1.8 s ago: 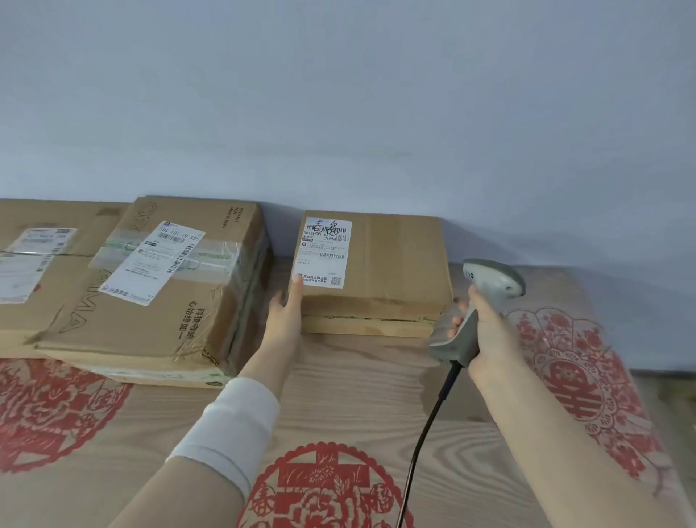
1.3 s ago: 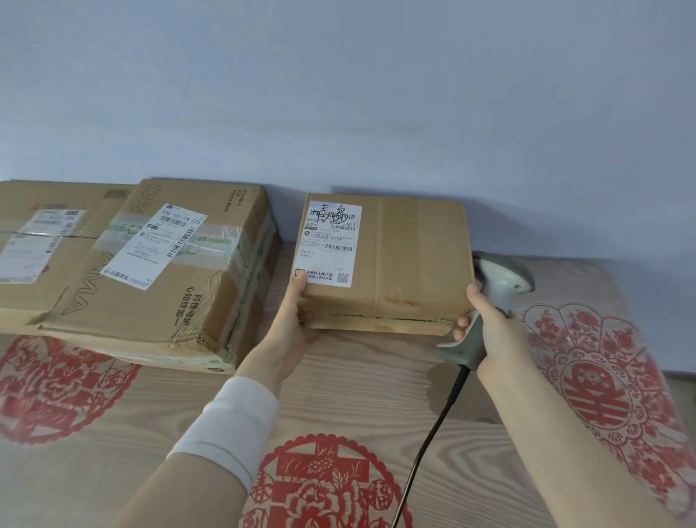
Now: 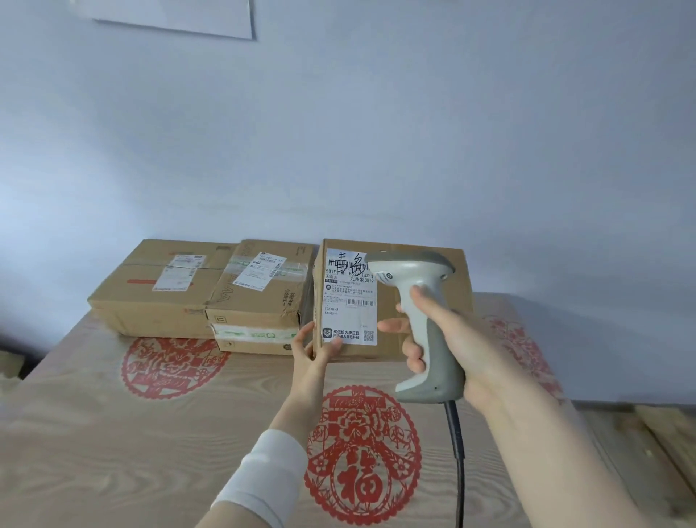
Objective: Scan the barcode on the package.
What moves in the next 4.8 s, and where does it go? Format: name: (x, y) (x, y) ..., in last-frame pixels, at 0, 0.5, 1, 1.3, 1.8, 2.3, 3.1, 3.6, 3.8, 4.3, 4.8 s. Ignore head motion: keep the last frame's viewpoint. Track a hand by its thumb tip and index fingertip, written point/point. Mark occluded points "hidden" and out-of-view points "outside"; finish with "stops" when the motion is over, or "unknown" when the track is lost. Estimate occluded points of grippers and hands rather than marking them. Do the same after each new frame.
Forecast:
grey corded barcode scanner: (426, 323) (415, 315) (416, 311) (427, 290) (231, 271) hidden hidden hidden hidden hidden hidden
cardboard box with handwriting on its label: (391, 299) (396, 301) (394, 299) (367, 284) outside hidden hidden hidden hidden hidden hidden
left hand: (347, 340)/(321, 322) (349, 345)/(321, 321) (349, 343)/(320, 321) (318, 335)/(294, 316) outside unknown
right hand: (404, 287)/(389, 305) (391, 276)/(380, 300) (391, 270)/(382, 295) (408, 252)/(391, 263) (181, 252)/(196, 263) unknown

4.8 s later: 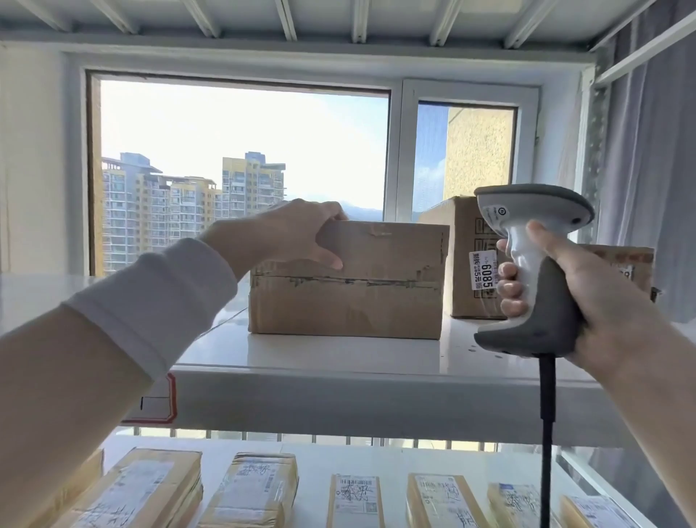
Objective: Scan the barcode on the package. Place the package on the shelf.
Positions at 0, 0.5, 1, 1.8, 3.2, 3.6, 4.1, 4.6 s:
grey corded barcode scanner: (538, 270) (515, 277) (503, 279) hidden hidden hidden hidden hidden
cardboard box with handwriting on its label: (348, 280) (356, 271) (354, 269) (515, 393) stops
left hand: (343, 266)/(346, 225) (351, 262)/(353, 232) (348, 260)/(351, 232) outside unknown
right hand: (514, 220)/(494, 248) (503, 237)/(472, 256) (491, 237)/(467, 264) unknown

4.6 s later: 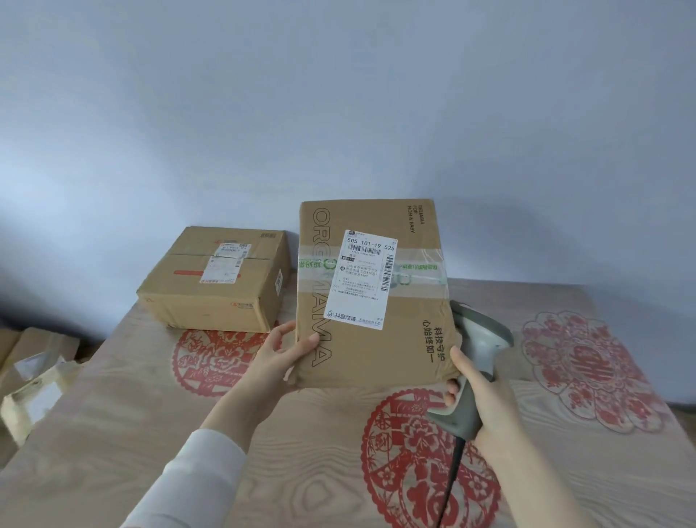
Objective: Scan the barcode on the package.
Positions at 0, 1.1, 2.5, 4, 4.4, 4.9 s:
grey corded barcode scanner: (473, 368) (395, 312) hidden hidden hidden hidden
cardboard box with green-printed white tape: (373, 292) (338, 280) hidden hidden hidden hidden
left hand: (323, 340)/(309, 325) (285, 364)/(264, 317) unknown
right hand: (448, 349)/(451, 347) (365, 247)/(353, 293) unknown

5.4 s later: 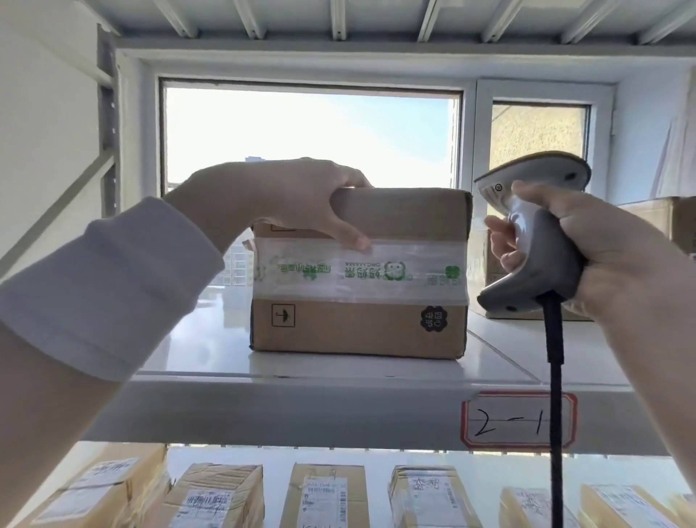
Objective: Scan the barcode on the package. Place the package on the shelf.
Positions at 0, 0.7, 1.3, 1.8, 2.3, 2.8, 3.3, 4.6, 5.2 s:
grey corded barcode scanner: (537, 234) (473, 266) (477, 277) outside hidden hidden hidden hidden hidden
cardboard box with green-printed white tape: (361, 272) (336, 266) (339, 270) (317, 244) stops
left hand: (377, 246)/(375, 205) (346, 246)/(350, 217) (348, 250)/(354, 210) (608, 219)/(569, 190) unknown
right hand: (498, 189)/(491, 208) (450, 234)/(440, 239) (451, 245)/(438, 252) outside unknown

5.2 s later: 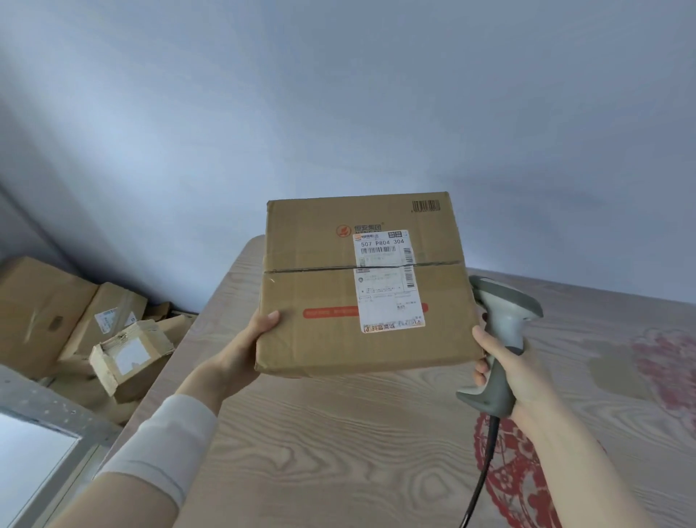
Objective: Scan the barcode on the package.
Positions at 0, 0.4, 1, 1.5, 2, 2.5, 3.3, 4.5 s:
grey corded barcode scanner: (501, 346) (547, 366) (451, 355) (456, 371) (478, 355) outside hidden hidden
large cardboard box with red stripe: (368, 283) (352, 264) (351, 270) (353, 272) (296, 273) outside hidden hidden
left hand: (285, 318)/(299, 309) (234, 333)/(257, 303) (215, 355)/(225, 292) (212, 358)/(222, 296) (102, 396)/(134, 317) unknown
right hand: (470, 331)/(473, 329) (507, 342)/(510, 344) (401, 304)/(401, 339) (405, 318)/(406, 352) (428, 301)/(423, 320) unknown

